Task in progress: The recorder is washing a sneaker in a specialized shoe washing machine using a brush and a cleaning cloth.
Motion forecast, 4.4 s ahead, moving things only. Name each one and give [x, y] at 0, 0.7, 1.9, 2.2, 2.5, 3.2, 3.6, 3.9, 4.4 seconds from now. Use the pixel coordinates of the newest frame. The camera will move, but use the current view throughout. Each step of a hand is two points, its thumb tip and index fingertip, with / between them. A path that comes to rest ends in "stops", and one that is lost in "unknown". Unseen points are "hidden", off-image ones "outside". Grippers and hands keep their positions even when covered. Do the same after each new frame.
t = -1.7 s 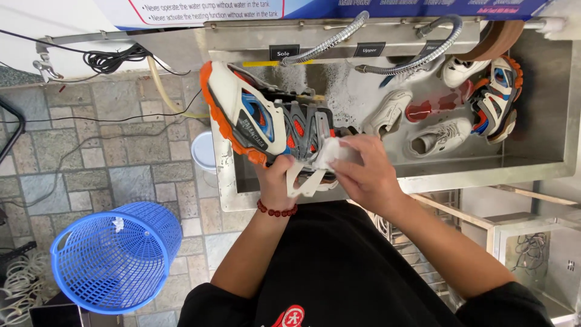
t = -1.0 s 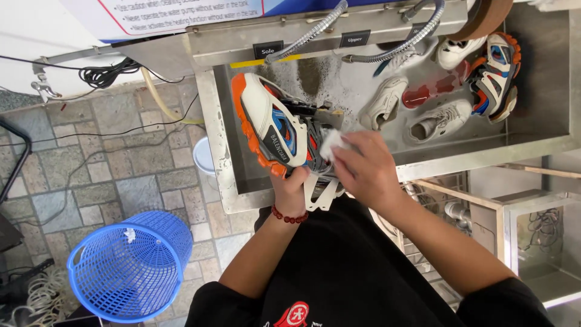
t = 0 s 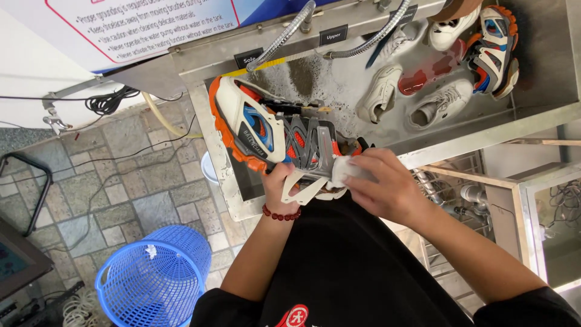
orange, white and grey sneaker: [283, 134] [276, 133] [261, 156] [248, 159] [236, 171] [230, 168] [258, 147] [256, 150] [260, 153]
white cleaning sponge: [348, 171] [373, 142] [361, 158] [349, 173] [344, 191] [301, 212] [326, 191] [341, 182] [335, 155]
left hand: [288, 165]/[288, 160] [282, 155]/[286, 140] [268, 179]/[269, 154] [256, 186]/[259, 166] [237, 196]/[241, 168] [231, 190]/[236, 168] [261, 171]/[258, 166] [261, 173]/[260, 164] [281, 183]/[271, 169]
right hand: [356, 184]/[351, 174] [369, 158]/[369, 135] [381, 171]/[359, 129] [361, 186]/[355, 146] [347, 207]/[354, 178] [309, 219]/[301, 202] [335, 196]/[326, 183] [349, 186]/[345, 170] [339, 160]/[343, 137]

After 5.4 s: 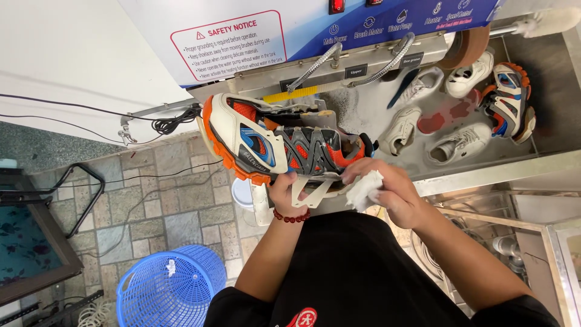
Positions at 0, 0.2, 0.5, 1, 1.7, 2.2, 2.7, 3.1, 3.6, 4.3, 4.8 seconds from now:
orange, white and grey sneaker: [286, 144] [286, 145] [282, 145] [281, 141] [269, 140] [271, 147] [283, 152] [285, 158] [288, 158] [300, 159] [293, 150]
white cleaning sponge: [365, 190] [375, 162] [392, 145] [360, 166] [423, 158] [422, 165] [378, 215] [381, 228] [381, 229] [385, 221] [428, 208]
left hand: [290, 173]/[299, 166] [291, 174]/[299, 169] [284, 168]/[288, 149] [282, 163]/[283, 150] [272, 160]/[271, 144] [264, 169]/[265, 146] [264, 173]/[272, 149] [262, 180]/[272, 150] [264, 179]/[275, 148] [269, 169]/[284, 141] [275, 169]/[285, 145]
right hand: [376, 195]/[362, 183] [384, 165]/[373, 148] [392, 160]/[397, 139] [372, 171]/[366, 155] [440, 150]/[416, 146] [449, 167]/[407, 143] [380, 226]/[364, 171] [366, 232]/[364, 187] [367, 229]/[365, 182] [379, 230]/[377, 168] [405, 225]/[406, 173]

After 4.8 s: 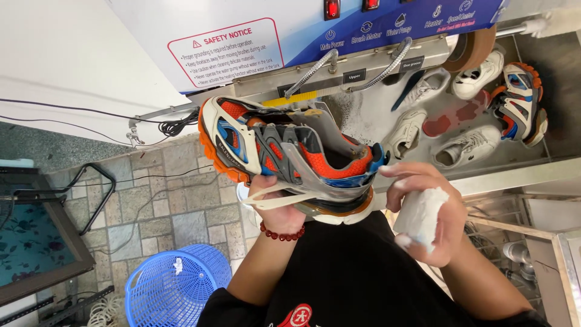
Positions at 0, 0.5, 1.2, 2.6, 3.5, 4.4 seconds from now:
orange, white and grey sneaker: [289, 156] [286, 148] [279, 151] [294, 155] [230, 178] [250, 180]
white cleaning sponge: [419, 218] [363, 243] [405, 191] [368, 250] [353, 145] [346, 157]
left hand: [271, 176]/[282, 151] [286, 181]/[296, 155] [286, 188]/[298, 170] [295, 191]/[300, 161] [239, 199]/[233, 174] [257, 195]/[252, 177]
right hand: [396, 234]/[398, 182] [360, 260]/[347, 219] [381, 218]/[397, 154] [361, 261]/[346, 216] [355, 150]/[358, 140] [340, 136]/[338, 147]

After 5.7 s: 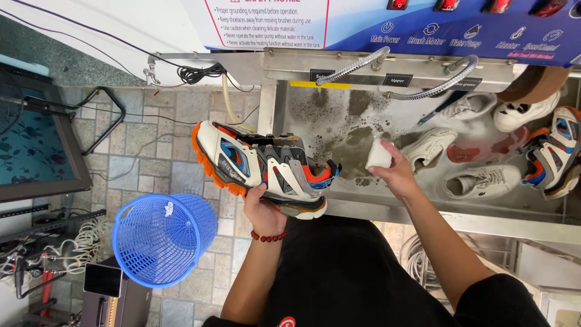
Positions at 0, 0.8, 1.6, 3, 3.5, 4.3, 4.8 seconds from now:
orange, white and grey sneaker: [263, 170] [286, 169] [331, 155] [340, 158] [344, 165] [334, 169] [333, 156]
white cleaning sponge: [379, 154] [405, 174] [368, 167] [343, 166] [374, 128] [348, 182] [357, 185]
left hand: [262, 187]/[261, 162] [276, 188]/[273, 160] [318, 193]/[301, 124] [327, 192]/[315, 126] [325, 194]/[316, 128] [326, 188]/[308, 135] [341, 191]/[299, 132]
right hand: [371, 169]/[378, 142] [396, 183]/[425, 148] [360, 186]/[365, 154] [350, 177]/[343, 160] [362, 156]/[362, 135] [353, 201]/[342, 186] [359, 201]/[365, 181]

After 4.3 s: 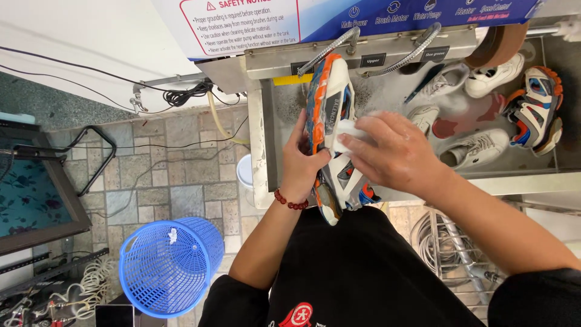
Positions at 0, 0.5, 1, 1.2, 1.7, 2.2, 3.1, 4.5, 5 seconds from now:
orange, white and grey sneaker: [334, 138] [331, 126] [325, 116] [324, 116] [325, 122] [321, 119] [332, 130] [335, 147] [347, 154]
white cleaning sponge: [349, 136] [357, 139] [357, 128] [354, 137] [362, 112] [363, 122] [380, 115] [390, 65] [352, 75]
left hand: [329, 154]/[306, 112] [344, 156]/[297, 110] [350, 152]/[290, 111] [351, 151]/[289, 113] [351, 159]/[296, 113] [332, 153]/[306, 110] [316, 150]/[299, 124] [291, 131]/[328, 115] [304, 130]/[326, 121]
right hand: [356, 155]/[344, 138] [361, 155]/[364, 133] [355, 148]/[355, 134] [354, 149]/[354, 135] [362, 131]/[362, 116] [370, 141]/[370, 124] [386, 97]/[367, 87] [383, 85]/[387, 53] [357, 94]/[347, 76]

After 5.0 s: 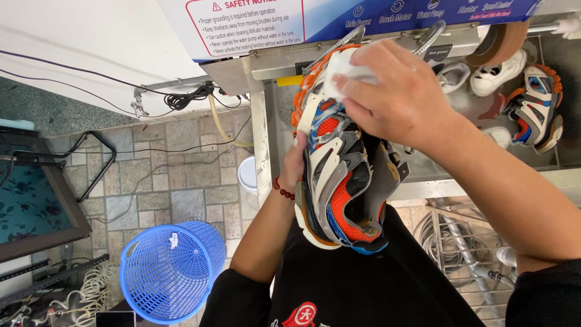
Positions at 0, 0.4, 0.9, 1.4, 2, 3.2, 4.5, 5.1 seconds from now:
orange, white and grey sneaker: [343, 154] [350, 155] [351, 163] [342, 153] [339, 141] [320, 119] [335, 130] [333, 126]
white cleaning sponge: [346, 73] [319, 111] [319, 105] [384, 82] [347, 125] [338, 141] [351, 87] [345, 128]
left hand: [300, 132]/[321, 123] [314, 127]/[330, 114] [321, 133]/[341, 124] [308, 132]/[330, 123] [312, 147]/[311, 101] [326, 157]/[288, 100] [332, 162]/[302, 106] [337, 159]/[304, 101]
right hand: [351, 92]/[340, 74] [332, 133]/[318, 123] [345, 120]/[325, 115] [389, 57]/[364, 56] [354, 144]/[343, 115] [354, 153]/[349, 139] [351, 111]/[347, 93] [353, 140]/[348, 121]

